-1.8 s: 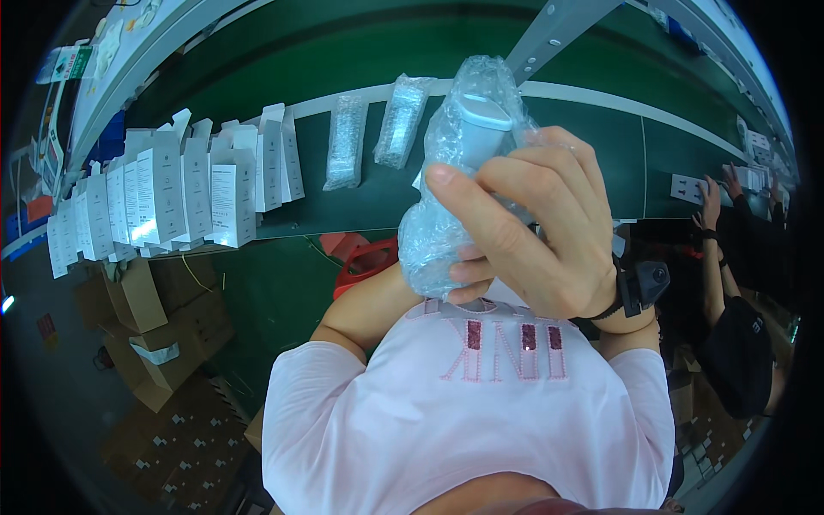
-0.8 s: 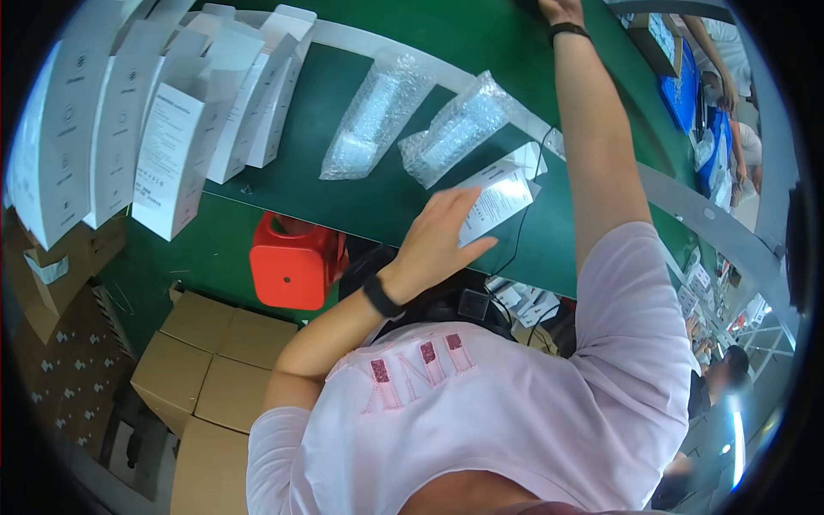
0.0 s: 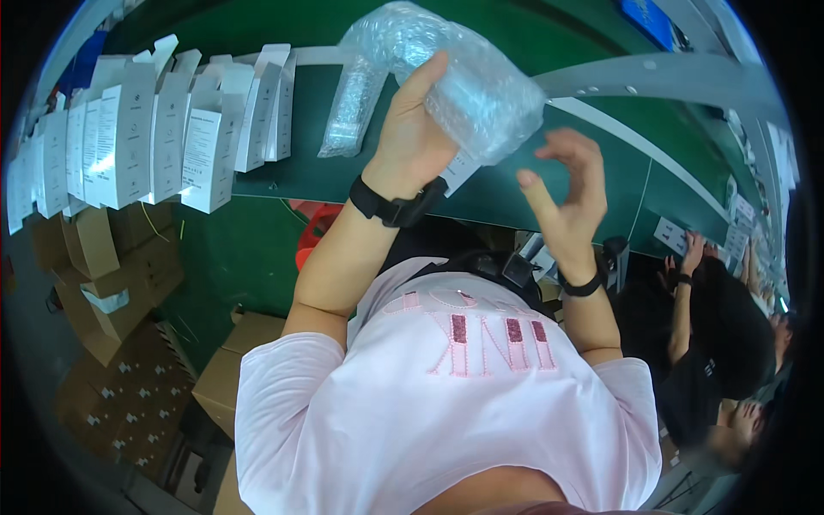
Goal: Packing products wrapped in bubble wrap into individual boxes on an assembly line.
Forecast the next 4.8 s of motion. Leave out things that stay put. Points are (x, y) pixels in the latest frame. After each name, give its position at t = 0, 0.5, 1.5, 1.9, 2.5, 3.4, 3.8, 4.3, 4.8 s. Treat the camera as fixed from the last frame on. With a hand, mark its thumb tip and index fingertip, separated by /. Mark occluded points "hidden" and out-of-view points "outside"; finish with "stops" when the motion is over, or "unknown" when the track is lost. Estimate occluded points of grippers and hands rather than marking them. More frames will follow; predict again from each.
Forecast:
bubble-wrapped light blue product: (451, 80) (531, 133) (549, 174) (600, 234) (589, 234) (621, 215) (549, 242) (338, 171) (463, 169)
white printed product box: (460, 171) (460, 171) (460, 171) (451, 149) (441, 163) (502, 257) (529, 257) (338, 200) (450, 198)
small clear bag with cable: hidden hidden hidden hidden hidden (458, 165) (458, 165) (436, 166) (546, 149)
left hand: (443, 62)/(466, 54) (492, 82)/(546, 95) (527, 149)/(558, 174) (486, 108)/(458, 104) (465, 136)/(489, 185) (548, 186)/(544, 188) (542, 209)/(556, 182) (295, 165)/(310, 132) (438, 148)/(440, 117)
right hand: (530, 168)/(550, 137) (543, 187)/(590, 153) (534, 196)/(559, 125) (636, 212)/(633, 185) (633, 208)/(623, 204) (679, 190)/(672, 161) (564, 253)/(555, 228) (445, 174)/(435, 146) (544, 144)/(550, 117)

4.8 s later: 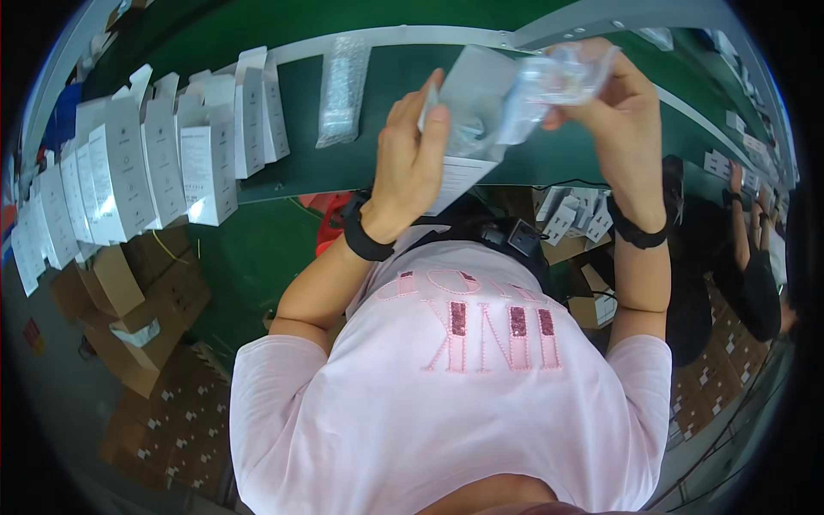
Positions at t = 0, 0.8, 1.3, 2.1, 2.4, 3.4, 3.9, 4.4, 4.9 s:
bubble-wrapped light blue product: hidden hidden (331, 44) (331, 44) (331, 44) (400, 14) (569, 135) (521, 126) (411, 92)
white printed product box: (461, 161) (544, 238) (566, 247) (555, 241) (542, 234) (656, 133) stops
left hand: (439, 110)/(435, 79) (568, 145)/(571, 168) (568, 251)/(575, 156) (564, 236)/(560, 160) (554, 224)/(551, 151) (395, 77)/(369, 20) (459, 169)/(534, 148) (448, 156)/(508, 145) (405, 113)/(404, 90)
right hand: (548, 87)/(548, 60) (567, 192)/(568, 183) (594, 252)/(593, 227) (606, 225)/(581, 169) (569, 227)/(554, 184) (643, 132)/(656, 121) (583, 145)/(589, 112) (537, 159)/(537, 146) (551, 95)/(560, 78)

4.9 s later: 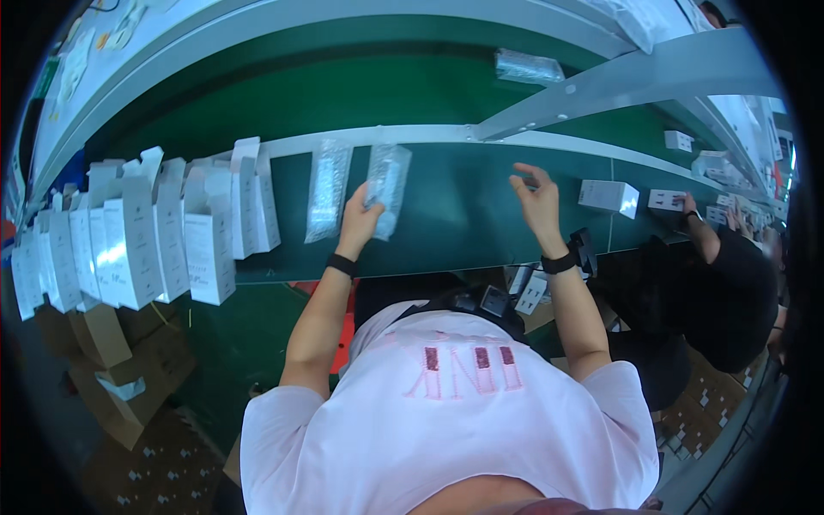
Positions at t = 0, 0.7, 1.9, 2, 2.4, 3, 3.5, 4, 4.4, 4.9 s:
bubble-wrapped light blue product: (529, 67) (534, 83) (514, 372) (494, 356) (480, 312) (566, 275) (607, 263) (628, 267) (624, 363) (617, 269)
white printed product box: (209, 254) (209, 254) (209, 254) (209, 254) (207, 224) (410, 235) (464, 276) (534, 319) (503, 316) (517, 317)
left hand: (381, 207)/(380, 185) (433, 239)/(428, 215) (497, 311)/(494, 275) (370, 243)/(328, 207) (231, 222)/(192, 218) (444, 229)/(430, 198) (494, 265)/(458, 231) (548, 310)/(513, 237) (502, 249)/(516, 257) (528, 257)/(510, 254)
right hand: (510, 182)/(519, 163) (541, 107)/(545, 87) (566, 257)/(527, 207) (552, 231)/(525, 198) (543, 201)/(509, 180) (568, 214)/(557, 210) (615, 218)/(611, 212) (682, 198)/(678, 178) (682, 271)/(674, 248) (704, 179)/(694, 154)

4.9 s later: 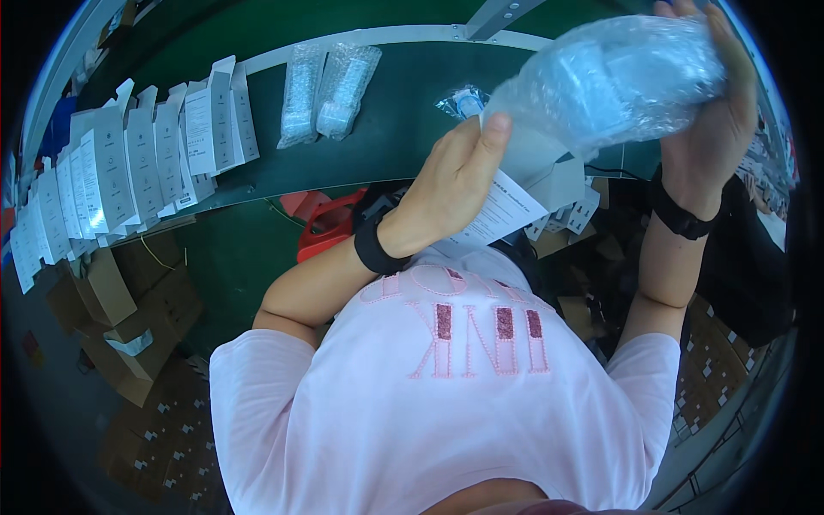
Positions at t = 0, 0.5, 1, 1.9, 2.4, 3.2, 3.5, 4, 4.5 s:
bubble-wrapped light blue product: (612, 84) (490, 130) (340, 131) hidden hidden hidden hidden hidden hidden
white printed product box: (500, 203) (454, 197) (344, 169) (433, 175) (447, 188) (523, 197) (528, 202) (514, 200) (556, 163)
small clear bag with cable: (463, 102) (463, 102) (463, 102) (472, 83) hidden hidden hidden hidden hidden
left hand: (504, 118)/(493, 138) (432, 109)/(476, 119) (279, 137)/(308, 110) (416, 72)/(481, 111) (464, 133)/(478, 115) (507, 173)/(515, 127) (519, 184)/(525, 126) (507, 180)/(523, 128) (537, 174)/(555, 128)
right hand: (706, 8)/outside (512, 100)/(477, 81) (464, 8)/outside (482, 73)/(495, 39) (485, 184)/(472, 179) (562, 164)/(553, 126) (567, 187)/(551, 156) (533, 185)/(531, 146) (544, 189)/(575, 136)

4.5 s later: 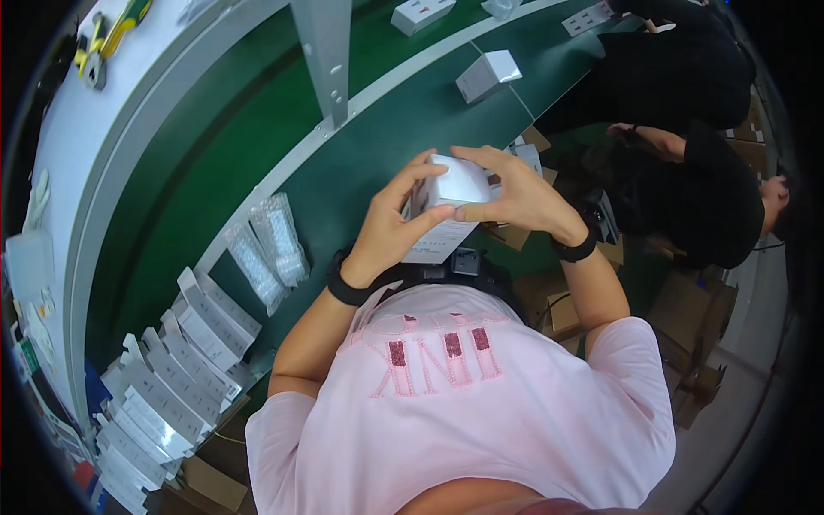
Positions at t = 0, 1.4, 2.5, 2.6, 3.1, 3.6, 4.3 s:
bubble-wrapped light blue product: (282, 238) (282, 238) (279, 238) (269, 251) (238, 261) (267, 277) (382, 146)
white printed product box: (447, 206) (452, 118) (455, 111) stops
white printed product box: (210, 332) (210, 332) (352, 263) (325, 249) (288, 323) (288, 323) (344, 245)
left hand: (448, 214)/(436, 164) (444, 176)/(384, 111) (352, 230)/(339, 229) (350, 234)/(316, 234) (316, 235)/(269, 210) (322, 312)/(309, 225) (333, 215)/(324, 228)
right hand: (462, 220)/(458, 152) (518, 136)/(493, 109) (277, 203)/(283, 196) (281, 210)/(282, 203) (294, 244)/(267, 238) (288, 262)/(218, 197) (398, 92)/(392, 88)

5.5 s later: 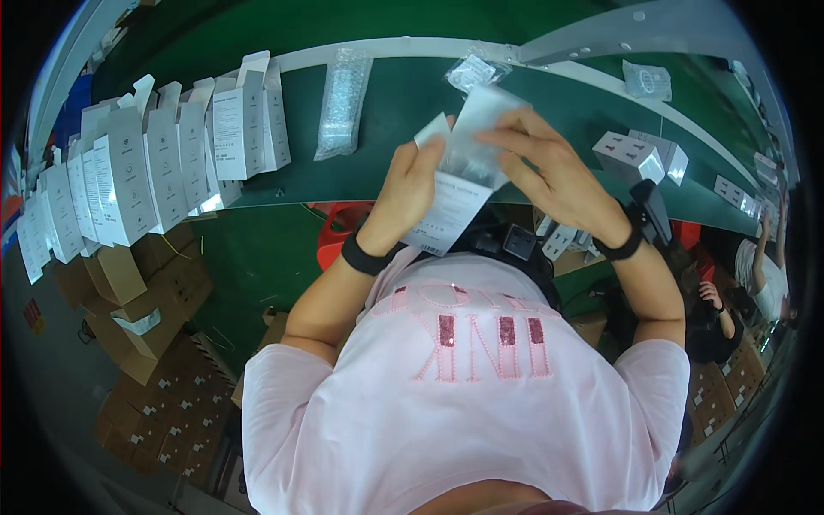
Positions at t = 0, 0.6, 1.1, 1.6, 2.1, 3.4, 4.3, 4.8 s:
bubble-wrapped light blue product: (471, 157) (359, 128) hidden hidden hidden hidden hidden hidden
bubble-wrapped light blue product: (646, 81) (646, 81) (646, 81) (646, 81) (646, 81) (584, 48) (574, 202) (425, 178)
white printed product box: (451, 200) (379, 173) (489, 254) (489, 257) (530, 261) (606, 154) hidden hidden
small clear bag with cable: (475, 72) (474, 74) (540, 165) (531, 212) hidden hidden hidden hidden
left hand: (441, 138)/(459, 131) (317, 130)/(342, 108) (482, 118)/(537, 155) (494, 134)/(540, 168) (514, 247)/(544, 179) (567, 62)/(565, 28) (485, 256)/(503, 171) (359, 219)/(449, 176)
right hand: (499, 167)/(486, 148) (473, 84)/(477, 64) (574, 133)/(574, 111) (566, 224)/(533, 196) (580, 216)/(566, 139) (593, 171)/(617, 146) (596, 224)/(634, 193) (474, 179)/(459, 161)

